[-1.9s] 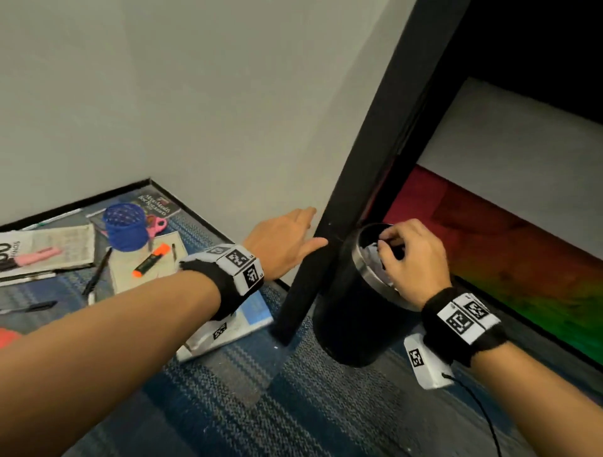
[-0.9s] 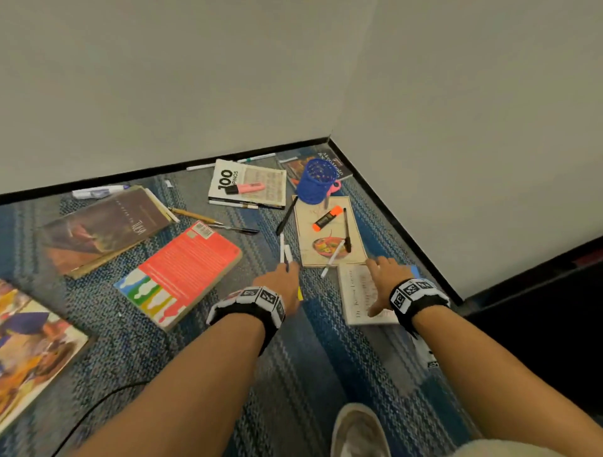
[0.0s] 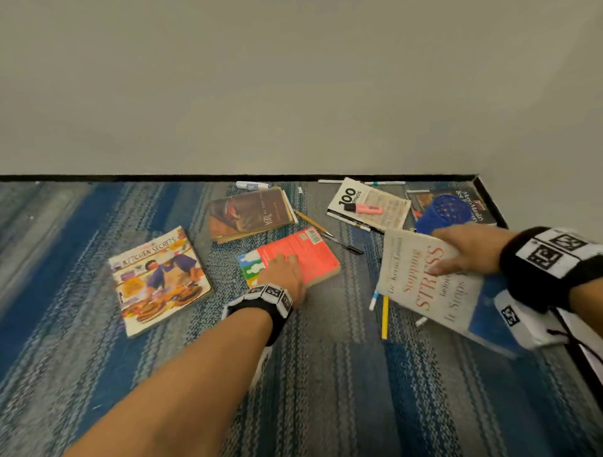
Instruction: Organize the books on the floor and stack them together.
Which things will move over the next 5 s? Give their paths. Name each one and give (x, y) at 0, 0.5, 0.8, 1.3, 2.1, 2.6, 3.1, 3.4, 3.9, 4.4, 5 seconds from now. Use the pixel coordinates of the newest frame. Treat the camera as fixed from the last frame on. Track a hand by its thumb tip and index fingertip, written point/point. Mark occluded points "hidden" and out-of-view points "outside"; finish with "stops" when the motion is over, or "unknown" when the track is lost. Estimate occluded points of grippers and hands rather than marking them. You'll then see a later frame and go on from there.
white and blue Stopping Stress book: (445, 290) (304, 275) (305, 275) (346, 323) (361, 342) stops
Kitchen Secrets cookbook: (160, 280) (151, 276) (159, 276) (196, 206) (328, 275) (327, 275) (324, 248) (317, 204) (255, 238) (263, 232) (269, 240)
cream cookbook with dish picture: (442, 274) (442, 274) (442, 274) (442, 274) (441, 285) (431, 277) (486, 173) (377, 174) (280, 284) (286, 284) (292, 285)
left hand: (302, 281)/(291, 256) (159, 293)/(130, 306) (184, 295)/(130, 314) (200, 220)/(182, 216) (311, 292)/(297, 279) (312, 290)/(298, 279) (307, 262)/(299, 253) (286, 211)/(281, 210) (257, 257)/(231, 256) (260, 259)/(240, 240) (274, 262)/(246, 262)
right hand: (429, 275)/(433, 257) (282, 269)/(292, 254) (292, 272)/(295, 254) (343, 305)/(341, 299) (473, 295)/(485, 305) (457, 285)/(453, 295) (497, 191)/(504, 187) (383, 187)/(378, 185) (313, 214)/(318, 218) (307, 201)/(303, 191) (346, 227)/(342, 228)

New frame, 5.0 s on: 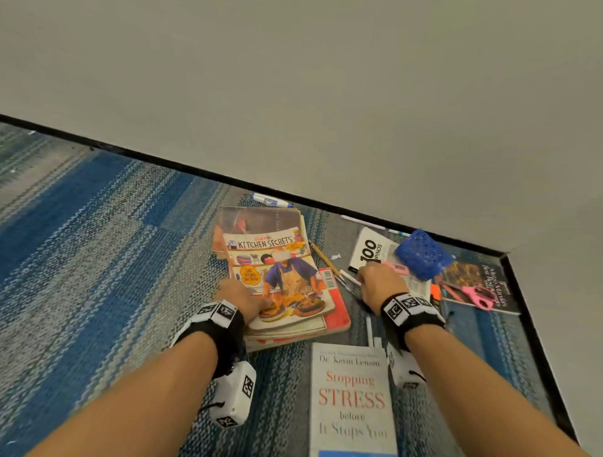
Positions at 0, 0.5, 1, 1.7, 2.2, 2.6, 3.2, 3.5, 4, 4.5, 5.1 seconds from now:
white and blue Stopping Stress book: (351, 410) (351, 410) (351, 410) (351, 410) (351, 410) (351, 410) (349, 405) (342, 405) (245, 339) (190, 348) (206, 337)
Kitchen Secrets cookbook: (277, 277) (281, 280) (285, 275) outside outside (497, 406) (213, 375) (206, 392) (154, 366) (114, 356) (135, 342)
cream cookbook with dish picture: (287, 331) (284, 327) (301, 332) outside outside (555, 399) hidden hidden hidden outside outside
red Surrounded by Bad Bosses book: (333, 306) (333, 306) (333, 306) (333, 306) (333, 306) (333, 306) (333, 306) (333, 306) (312, 304) (297, 302) (282, 247)
left hand: (276, 303)/(243, 292) (274, 305)/(242, 297) (290, 301)/(267, 296) outside outside (446, 427)/(453, 383) (198, 370)/(191, 375) (187, 386)/(179, 400) (121, 332)/(147, 348) (142, 346)/(131, 370) (154, 331)/(162, 354)
right hand: (365, 282)/(359, 281) (336, 264)/(334, 263) (412, 286)/(403, 282) outside outside (505, 417)/(485, 395) (335, 402)/(393, 393) (345, 387)/(364, 386) (224, 310)/(233, 297) (294, 315)/(341, 292) (277, 249)/(303, 237)

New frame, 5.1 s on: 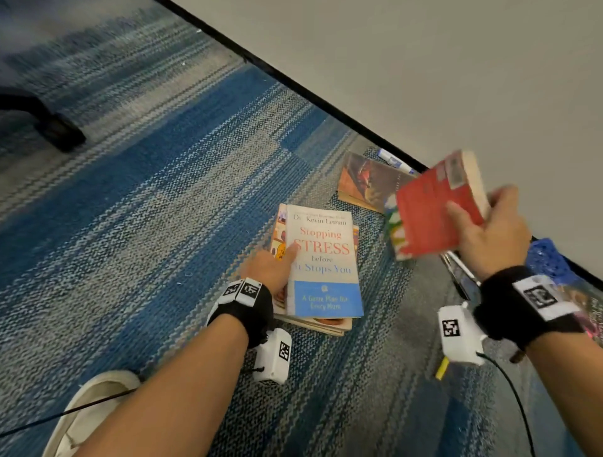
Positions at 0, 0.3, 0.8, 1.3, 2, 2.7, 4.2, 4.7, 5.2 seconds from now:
white and blue Stopping Stress book: (322, 261) (380, 300) (380, 300) (380, 300) (380, 300) hidden hidden hidden hidden
Kitchen Secrets cookbook: (279, 243) (305, 233) (308, 229) stops
red Surrounded by Bad Bosses book: (435, 205) (352, 254) stops
white 100 Filipinos book: (497, 258) (497, 258) (497, 258) (497, 255) (473, 299) (522, 323) (484, 311) (551, 261) (508, 269)
dark Metro Manila's Best Restaurants book: (586, 306) (586, 306) (586, 306) (586, 306) (586, 306) (586, 306) outside (551, 313) (561, 295)
left hand: (296, 240)/(287, 261) (305, 235)/(301, 249) (401, 262)/(384, 216) (394, 265)/(383, 214) (402, 264)/(383, 217) (503, 308)/(490, 296) (468, 305)/(465, 301) (574, 278)/(541, 261) (519, 236)/(482, 233)
right hand: (449, 205)/(475, 202) (362, 326)/(347, 274) (459, 276)/(470, 263) (479, 264)/(495, 258) (457, 318)/(493, 283) (532, 303)/(545, 308) outside outside/(596, 275) outside/(592, 280)

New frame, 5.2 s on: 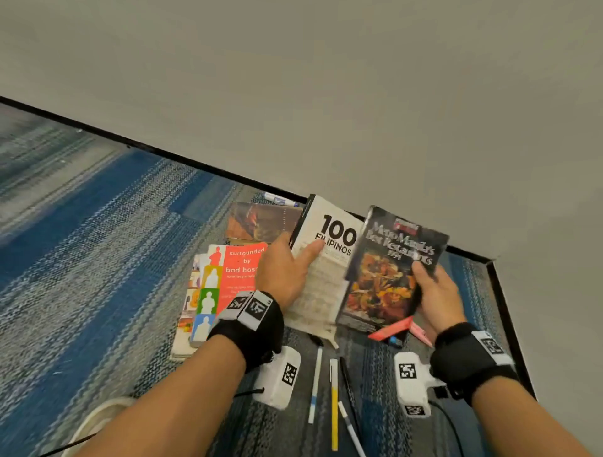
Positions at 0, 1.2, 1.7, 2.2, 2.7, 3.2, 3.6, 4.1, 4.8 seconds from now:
white 100 Filipinos book: (322, 266) (235, 293) (232, 293) (235, 294) (232, 292) (235, 295) (236, 296) (232, 293) (192, 303)
dark Metro Manila's Best Restaurants book: (391, 275) (228, 238) (228, 238) (228, 238) (228, 238) (228, 238) (228, 238) (228, 238) hidden
brown The Keys to Tulsa book: (264, 222) (264, 222) (264, 222) (266, 223) (261, 225) (257, 225) (259, 232) (258, 208) (234, 179)
left hand: (324, 238)/(311, 243) (233, 280)/(219, 286) (227, 284)/(218, 291) (229, 283)/(219, 289) (227, 278)/(220, 288) (227, 282)/(217, 293) (225, 284)/(214, 294) (227, 286)/(213, 294) (211, 198)/(210, 187)
right hand: (415, 264)/(407, 257) (246, 273)/(257, 291) (287, 240)/(312, 246) (280, 240)/(311, 245) (275, 242)/(287, 248) (278, 223)/(293, 205) (265, 224)/(283, 221) (276, 208)/(282, 200) (254, 202)/(302, 133)

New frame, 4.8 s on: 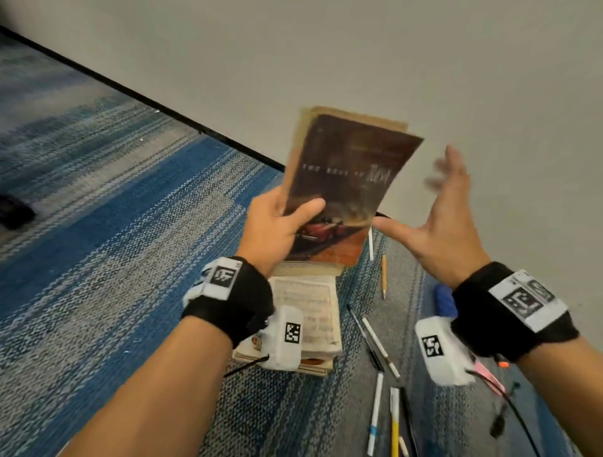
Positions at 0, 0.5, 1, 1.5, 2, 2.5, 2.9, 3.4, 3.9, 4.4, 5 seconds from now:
Kitchen Secrets cookbook: (247, 351) (247, 351) (247, 351) (247, 351) (259, 270) (258, 279) (265, 274) (274, 38) (289, 225) (294, 180) hidden
cream cookbook with dish picture: hidden hidden hidden hidden hidden hidden hidden hidden (303, 227) (297, 188) hidden
white 100 Filipinos book: (306, 311) (306, 311) hidden hidden hidden hidden hidden hidden (289, 273) (297, 212) hidden
dark Metro Manila's Best Restaurants book: hidden hidden hidden hidden hidden hidden hidden (382, 67) (328, 167) (296, 226) hidden
brown The Keys to Tulsa book: (344, 187) (331, 264) (310, 296) (303, 299) (303, 298) (306, 315) (317, 313) (325, 152) (286, 305) (289, 274) hidden
left hand: (320, 204)/(319, 192) (308, 294)/(302, 271) (286, 289)/(273, 296) (280, 286)/(263, 279) (282, 272)/(260, 290) (291, 293)/(284, 310) (301, 310)/(297, 303) (302, 150)/(284, 157) (259, 308)/(255, 245) (276, 276)/(257, 231) unknown
right hand: (372, 217)/(437, 148) (329, 285)/(334, 270) (332, 299)/(341, 307) (324, 304)/(330, 297) (327, 281)/(320, 297) (321, 288)/(304, 297) (331, 300)/(314, 301) (332, 159)/(328, 157) (281, 319)/(314, 287) (296, 280)/(325, 227) unknown

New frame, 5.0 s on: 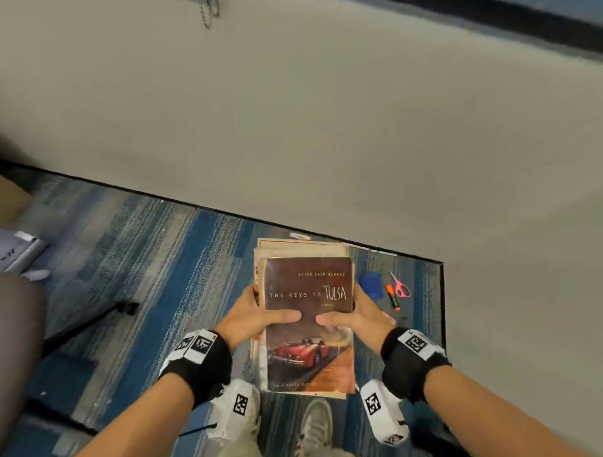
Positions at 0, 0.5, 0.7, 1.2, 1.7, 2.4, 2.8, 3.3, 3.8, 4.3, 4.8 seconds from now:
Kitchen Secrets cookbook: (301, 251) outside hidden hidden hidden hidden hidden outside outside outside hidden
brown The Keys to Tulsa book: (307, 324) outside hidden hidden hidden hidden hidden outside outside outside outside
left hand: (299, 318)/(283, 289) outside unknown
right hand: (316, 323)/(325, 282) outside unknown

